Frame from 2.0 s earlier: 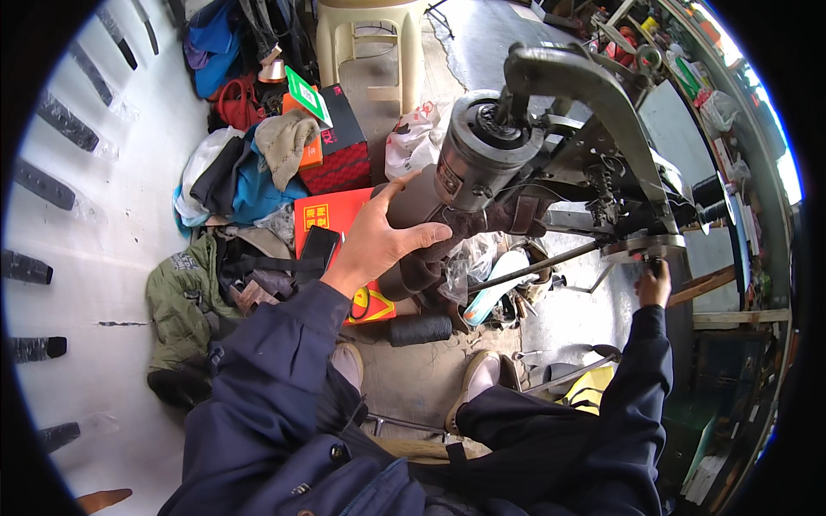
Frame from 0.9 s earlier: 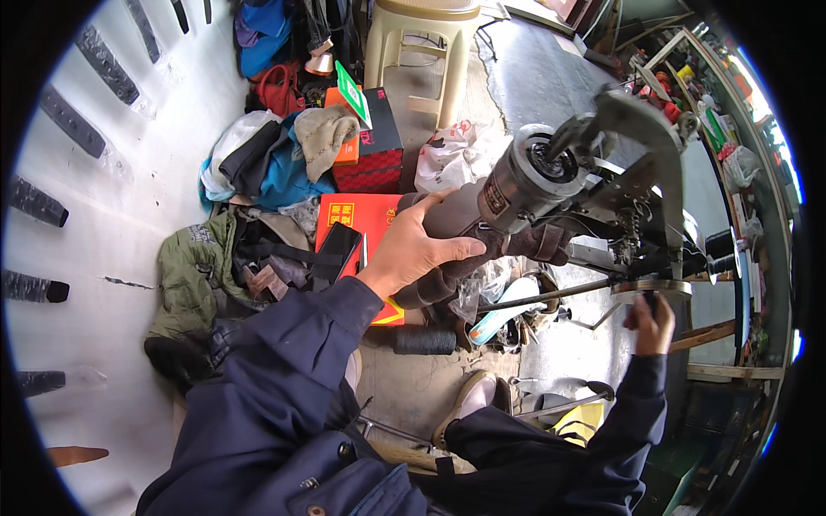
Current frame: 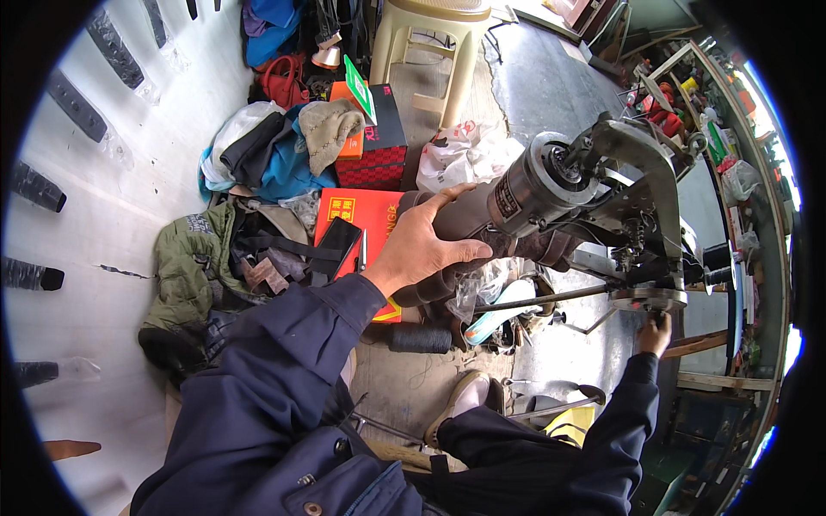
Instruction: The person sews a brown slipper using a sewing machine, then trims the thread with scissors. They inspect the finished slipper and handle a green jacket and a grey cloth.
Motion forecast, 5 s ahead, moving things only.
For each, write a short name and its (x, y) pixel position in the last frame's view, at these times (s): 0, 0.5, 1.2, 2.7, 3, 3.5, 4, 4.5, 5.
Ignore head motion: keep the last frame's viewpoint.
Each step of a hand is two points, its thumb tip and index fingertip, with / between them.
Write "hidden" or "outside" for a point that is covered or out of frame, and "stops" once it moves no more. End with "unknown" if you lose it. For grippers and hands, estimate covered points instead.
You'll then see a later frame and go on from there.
black-handled scissors: (361, 255) (361, 255) (361, 255) (361, 255) (361, 255) (361, 255) (361, 255) (361, 255) (374, 367)
left hand: (488, 252)/(474, 191) (483, 253)/(468, 193) (478, 246)/(452, 195) (476, 262)/(451, 201) (474, 261)/(451, 198) (470, 259)/(468, 190) (467, 261)/(464, 203) (464, 265)/(470, 223) (467, 265)/(476, 225)
right hand: (650, 315)/(652, 310) (665, 316)/(669, 308) (686, 309)/(665, 307) (564, 303)/(576, 259) (582, 296)/(599, 230) (571, 274)/(587, 252) (391, 354)/(397, 332) (351, 321)/(350, 311) (366, 370)/(373, 360)

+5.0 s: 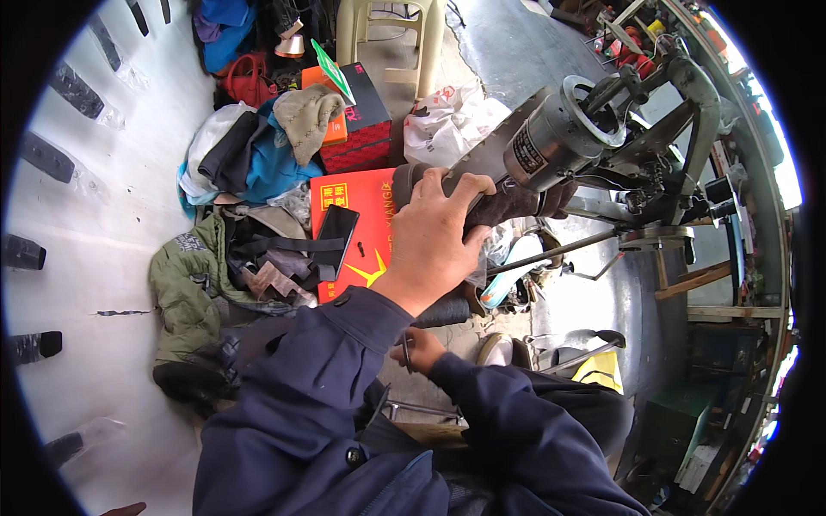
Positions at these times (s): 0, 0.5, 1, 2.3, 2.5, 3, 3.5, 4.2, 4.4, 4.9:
black-handled scissors: (407, 351) (521, 308) (506, 273) (510, 280) (511, 277) (515, 275) (524, 273) stops
left hand: (483, 230)/(488, 187) (485, 229)/(476, 174) (481, 230)/(475, 177) (475, 205)/(480, 194) (476, 206)/(478, 195) (480, 186)/(478, 176) (472, 194)/(475, 182) (479, 186)/(479, 183) (479, 190)/(478, 190) (481, 194)/(481, 195)
right hand: (390, 355)/(395, 343) (558, 319)/(507, 348) (555, 265)/(498, 315) (557, 279)/(491, 324) (558, 271)/(494, 320) (545, 273)/(483, 311) (543, 274)/(482, 313) (549, 276)/(486, 320) (551, 279)/(486, 327) (556, 273)/(487, 330)

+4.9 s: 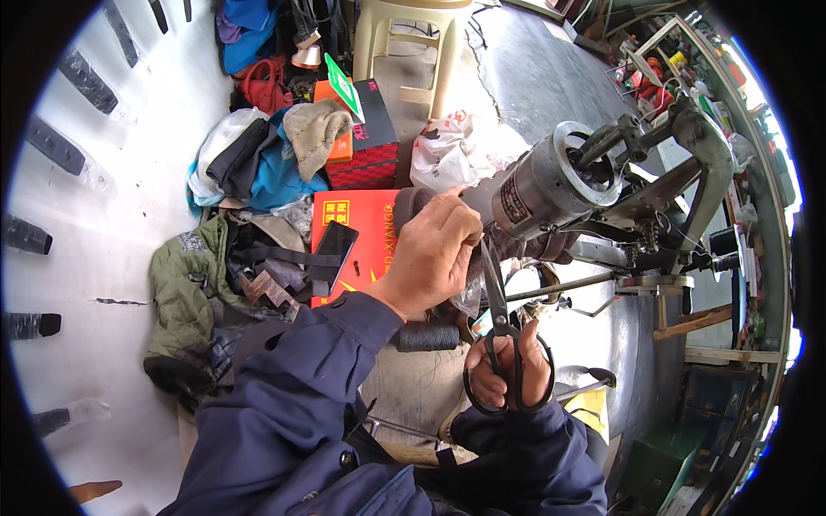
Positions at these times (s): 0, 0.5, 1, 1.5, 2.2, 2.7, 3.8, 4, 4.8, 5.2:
brown slipper: (497, 226) (496, 229) (494, 238) (498, 232) (497, 234) (494, 232) (494, 230) (492, 230) (469, 225) (369, 245)
left hand: (473, 232)/(471, 233) (469, 227)/(468, 229) (467, 228)/(466, 231) (469, 226)/(468, 229) (468, 223)/(468, 227) (464, 220)/(466, 224) (471, 234)/(476, 217) (476, 253)/(482, 208) (457, 262)/(432, 184) (332, 284)/(315, 210)
right hand: (542, 317)/(465, 366) (533, 315)/(464, 364) (532, 309)/(468, 360) (520, 318)/(471, 352) (511, 321)/(479, 347) (540, 312)/(476, 363) (540, 331)/(465, 355) (545, 331)/(466, 363) (534, 339)/(468, 368) (476, 357)/(482, 351)

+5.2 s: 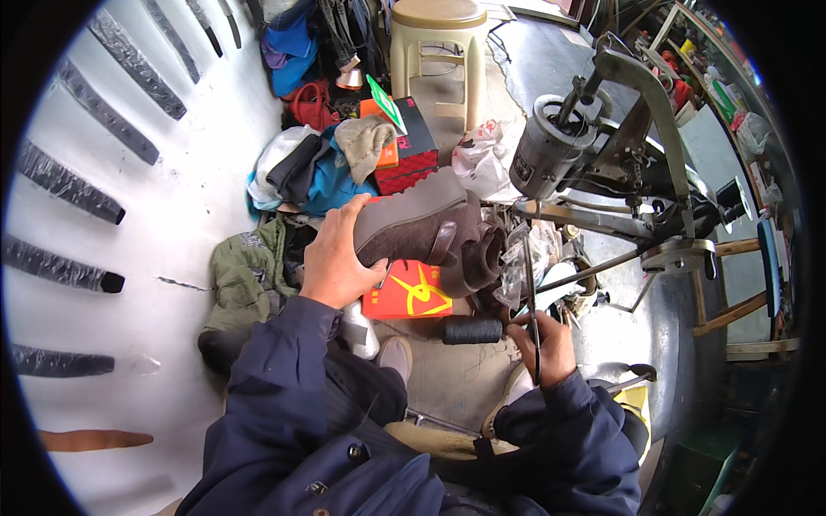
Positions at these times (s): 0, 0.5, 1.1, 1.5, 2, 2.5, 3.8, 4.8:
brown slipper: (416, 226) (448, 382) (473, 320) (455, 341) (449, 343) (446, 352) (449, 361) (448, 351)
black-handled scissors: (532, 310) (541, 331) (531, 364) (506, 378) (507, 379) (509, 405) (491, 411) (495, 402)
left hand: (384, 261)/(370, 196) (379, 368)/(438, 321) (424, 400)/(420, 382) (440, 379)/(446, 355) (418, 339)/(420, 345) (412, 346)/(416, 354) (419, 355)/(423, 357) (413, 348)/(418, 359)
right hand: (514, 331)/(520, 326) (522, 362)/(513, 331) (501, 383)/(504, 364) (475, 399)/(476, 368) (490, 394)/(493, 384) (530, 416)/(498, 437) (484, 438)/(501, 417) (521, 394)/(485, 444)

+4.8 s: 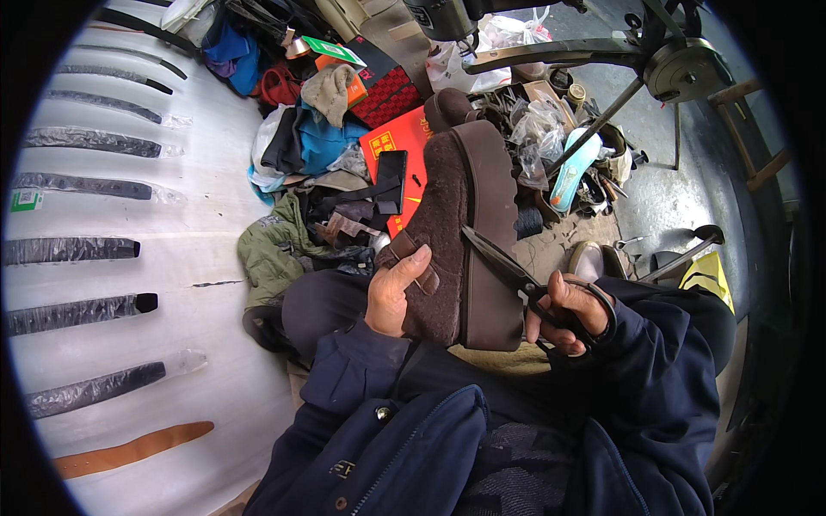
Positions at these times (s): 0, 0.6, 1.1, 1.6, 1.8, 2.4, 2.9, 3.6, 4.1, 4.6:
brown slipper: (458, 241) (457, 239) (449, 229) (492, 248) (509, 257) (510, 256) (509, 262) (530, 256) stops
black-handled scissors: (529, 286) (528, 285) (606, 246) (579, 233) (583, 232) (572, 235) (565, 240) (591, 244) (584, 240) (584, 240)
left hand: (416, 248)/(431, 261) (419, 247)/(428, 256) (415, 242)/(423, 247) (461, 271)/(470, 267) (500, 295)/(510, 256) (471, 296)/(491, 256) (492, 286)/(494, 261) (490, 307)/(510, 288) (496, 296)/(509, 271) (502, 289)/(508, 271)
right hand: (554, 267)/(535, 343) (539, 290)/(538, 335) (603, 225)/(587, 214) (542, 230)/(543, 232) (549, 224)/(547, 215) (544, 225)/(518, 220) (537, 235)/(518, 224) (572, 221)/(537, 211) (565, 221)/(542, 214) (564, 219)/(541, 220)

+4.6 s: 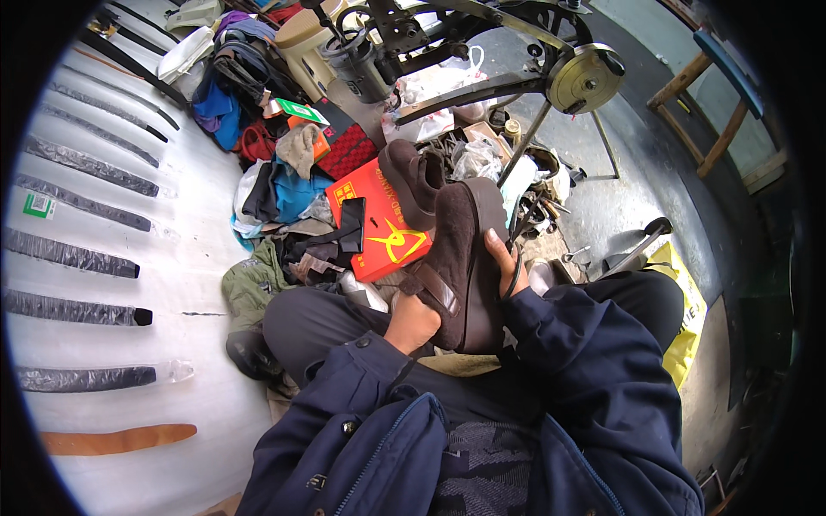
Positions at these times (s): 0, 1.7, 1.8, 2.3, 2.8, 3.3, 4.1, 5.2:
brown slipper: (465, 267) (467, 285) (467, 284) (466, 284) (464, 262) (462, 265) (474, 261) (488, 257)
black-handled scissors: (514, 248) (512, 248) (512, 248) (509, 246) (514, 239) (512, 240) (528, 226) (535, 226)
left hand: (444, 298)/(446, 282) (435, 311)/(446, 296) (435, 310)/(446, 295) (436, 306)/(449, 287) (425, 314)/(440, 310) (437, 306)/(450, 293) (467, 288)/(472, 262) (468, 280)/(477, 257)
right hand: (490, 232)/(475, 238) (487, 233)/(463, 239) (487, 232)/(462, 239) (485, 236)/(468, 251) (485, 229)/(492, 239) (486, 230)/(476, 231) (501, 223)/(492, 223) (507, 216)/(493, 216)

